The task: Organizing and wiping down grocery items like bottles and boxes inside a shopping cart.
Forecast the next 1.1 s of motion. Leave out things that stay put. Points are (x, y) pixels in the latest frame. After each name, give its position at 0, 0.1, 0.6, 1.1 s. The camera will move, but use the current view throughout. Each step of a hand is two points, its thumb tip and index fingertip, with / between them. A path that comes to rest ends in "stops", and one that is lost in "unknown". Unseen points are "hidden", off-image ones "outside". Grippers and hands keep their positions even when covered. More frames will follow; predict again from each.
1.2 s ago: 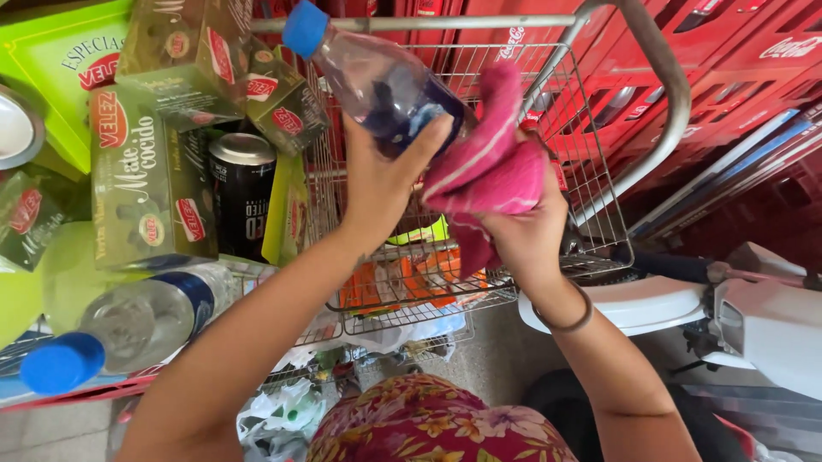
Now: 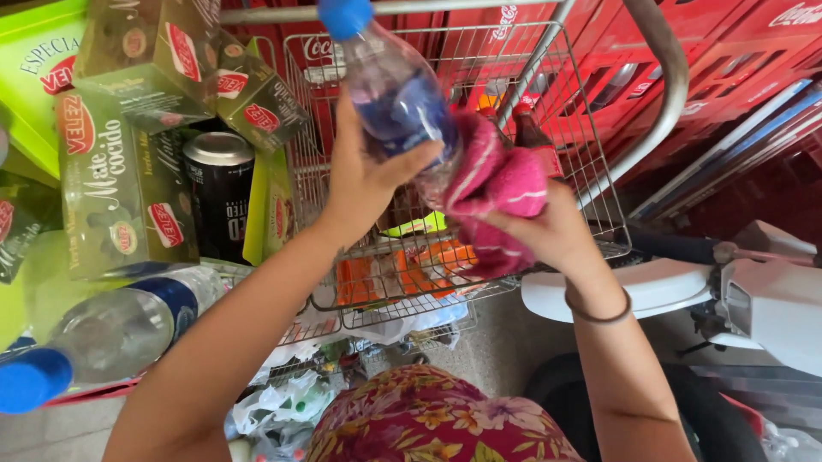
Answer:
clear water bottle with blue cap: (398, 105) (405, 106) (460, 175) (471, 192)
pink striped cloth: (497, 190) (530, 188) (576, 166) (571, 173)
left hand: (433, 155)/(382, 64) (440, 132)/(388, 60) (494, 168)/(445, 158) (505, 171)/(436, 151)
right hand: (484, 219)/(489, 201) (522, 201)/(533, 207) (567, 168)/(576, 176) (556, 173)/(570, 178)

